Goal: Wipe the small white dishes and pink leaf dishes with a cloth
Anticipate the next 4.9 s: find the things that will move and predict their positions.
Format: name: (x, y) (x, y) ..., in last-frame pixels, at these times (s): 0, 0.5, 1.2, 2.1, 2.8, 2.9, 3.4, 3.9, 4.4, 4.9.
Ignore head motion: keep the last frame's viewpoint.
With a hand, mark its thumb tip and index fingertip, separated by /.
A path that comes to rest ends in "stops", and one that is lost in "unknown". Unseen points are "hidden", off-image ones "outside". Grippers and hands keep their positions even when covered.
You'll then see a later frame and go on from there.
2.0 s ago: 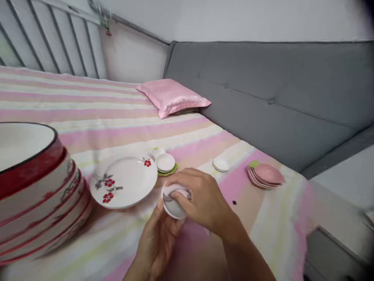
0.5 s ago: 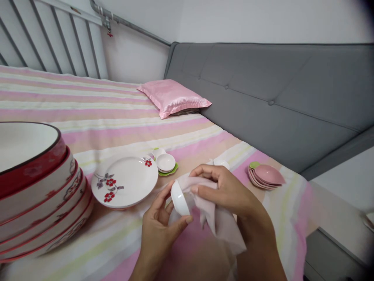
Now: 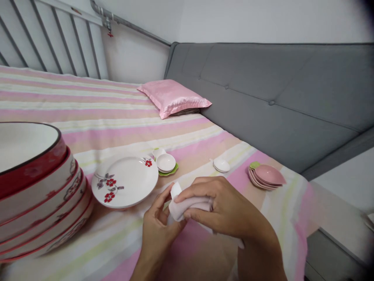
small white dish: (176, 193) (192, 211) (179, 203) (170, 194) (169, 200) (169, 200) (171, 201) (169, 211) (175, 214) (180, 217)
pale pink cloth: (193, 207) (208, 203) (206, 206) (207, 222) (186, 203) (184, 203) (196, 206) (196, 193) (183, 216) (186, 196)
left hand: (191, 213)/(174, 184) (199, 226)/(177, 183) (181, 218)/(172, 184) (165, 200)/(160, 181) (175, 200)/(174, 185) (176, 200)/(176, 186) (164, 196)/(170, 188) (159, 193)/(179, 200) (168, 193)/(187, 217) (172, 194)/(192, 206)
right hand: (191, 211)/(175, 207) (194, 188)/(185, 185) (193, 180)/(196, 193) (192, 202)/(199, 215) (182, 212)/(177, 202) (183, 210)/(177, 202) (201, 209)/(191, 207) (194, 198)/(185, 183) (182, 222)/(176, 223) (186, 200)/(184, 195)

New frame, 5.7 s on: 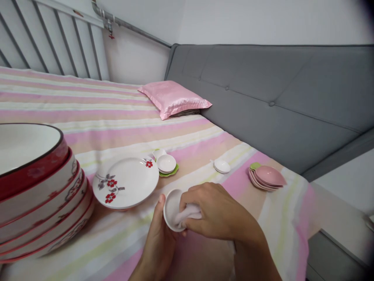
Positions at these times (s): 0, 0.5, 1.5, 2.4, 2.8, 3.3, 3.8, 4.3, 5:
small white dish: (175, 210) (177, 211) (176, 209) (176, 208) (174, 207) (176, 209) (174, 204) (171, 199) (178, 190)
pale pink cloth: (189, 213) (187, 199) (185, 194) (183, 192) (187, 206) (179, 195) (191, 203) (198, 202) (194, 199)
left hand: (168, 193)/(183, 202) (168, 194)/(184, 198) (165, 193)/(181, 194) (166, 193)/(181, 193) (165, 193)/(178, 195) (168, 192)/(180, 193) (165, 192)/(174, 192) (162, 194)/(169, 187) (160, 195)/(179, 192)
right hand: (189, 222)/(188, 219) (190, 201)/(188, 198) (187, 194)/(186, 192) (184, 192)/(183, 191) (186, 210)/(186, 210) (181, 197)/(177, 194) (190, 205)/(190, 203) (193, 186)/(190, 182) (188, 180)/(189, 184)

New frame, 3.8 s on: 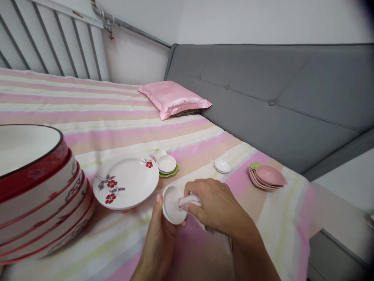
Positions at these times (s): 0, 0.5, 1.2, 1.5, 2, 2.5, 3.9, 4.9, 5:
small white dish: (174, 205) (172, 199) (178, 190) (179, 168) (167, 162) stops
small white dish: (222, 165) (222, 165) (222, 165) (222, 165) (222, 165) (222, 165) (188, 192) (186, 208) (187, 212)
pale pink cloth: (191, 203) (198, 202) (195, 199) (195, 199) (195, 199) (195, 199) (195, 199) (185, 192) (187, 190)
left hand: (165, 192)/(175, 192) (162, 194)/(169, 187) (160, 195)/(179, 192) (168, 199)/(181, 199) (170, 201)/(180, 203) (173, 201)/(180, 202) (169, 194)/(184, 191) (162, 198)/(182, 193) (162, 201)/(182, 195)
right hand: (191, 205)/(190, 204) (193, 186)/(190, 182) (188, 180)/(189, 185) (188, 167)/(189, 171) (176, 163)/(177, 161) (201, 162)/(201, 160) (190, 210)/(181, 207) (202, 196)/(196, 187) (205, 192)/(200, 186)

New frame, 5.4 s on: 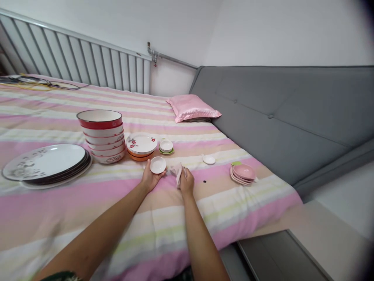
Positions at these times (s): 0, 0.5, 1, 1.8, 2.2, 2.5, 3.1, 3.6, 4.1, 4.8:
small white dish: (158, 165) (123, 203) (34, 259) (50, 257) (56, 253) (56, 256) (68, 241) (69, 240) (73, 233) (84, 228)
pale pink cloth: (178, 174) (174, 190) (176, 190) (177, 189) stops
left hand: (151, 159)/(161, 159) (119, 193)/(132, 194) (48, 257)/(51, 226) (62, 254)/(58, 228) (67, 252)/(61, 227) (68, 254)/(62, 229) (75, 239)/(74, 216) (76, 239)/(75, 217) (79, 232)/(83, 212) (91, 232)/(97, 210)
right hand: (183, 168)/(179, 173) (177, 195)/(176, 198) (180, 201)/(179, 197) (182, 198)/(181, 198) (181, 196)/(181, 197) (182, 194)/(182, 196) (184, 193)/(186, 195) stops

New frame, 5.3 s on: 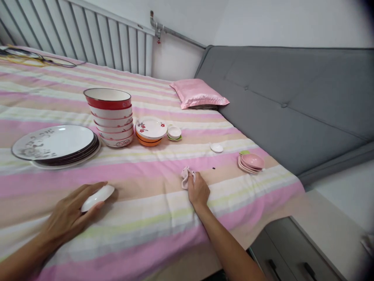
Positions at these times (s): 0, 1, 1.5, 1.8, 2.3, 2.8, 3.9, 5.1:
small white dish: (98, 197) (164, 150) (170, 153) (165, 154) (167, 151) (166, 153) (168, 153) (166, 158)
pale pink cloth: (187, 176) (177, 150) (180, 151) (173, 146) (173, 152) (173, 153) (174, 157) (170, 153)
left hand: (102, 201)/(105, 183) (159, 146)/(169, 146) (165, 146)/(174, 149) (163, 147)/(169, 147) (163, 145)/(172, 145) (164, 144)/(173, 148) (165, 152)/(171, 149) (168, 151)/(172, 150)
right hand: (191, 174)/(191, 177) (181, 143)/(178, 141) (178, 139)/(179, 146) (171, 146)/(168, 150) (169, 154)/(175, 148) (173, 148)/(171, 146) (172, 150)/(171, 148) (171, 151)/(169, 149)

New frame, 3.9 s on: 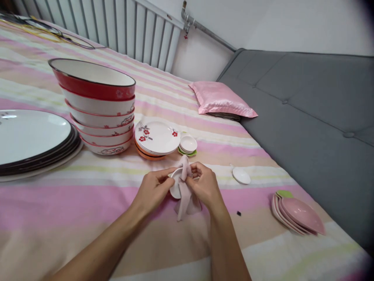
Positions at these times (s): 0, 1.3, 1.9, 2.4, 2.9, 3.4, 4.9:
small white dish: (178, 183) (174, 194) (180, 171) (175, 189) (180, 172) (177, 182) (180, 174)
pale pink cloth: (186, 191) (182, 185) (182, 190) (182, 184) (183, 189) stops
left hand: (175, 183)/(185, 177) (180, 184)/(186, 180) (180, 181)/(184, 176) (169, 187)/(167, 194) (177, 181)/(180, 175) (174, 185)/(182, 173) (181, 177)/(177, 163)

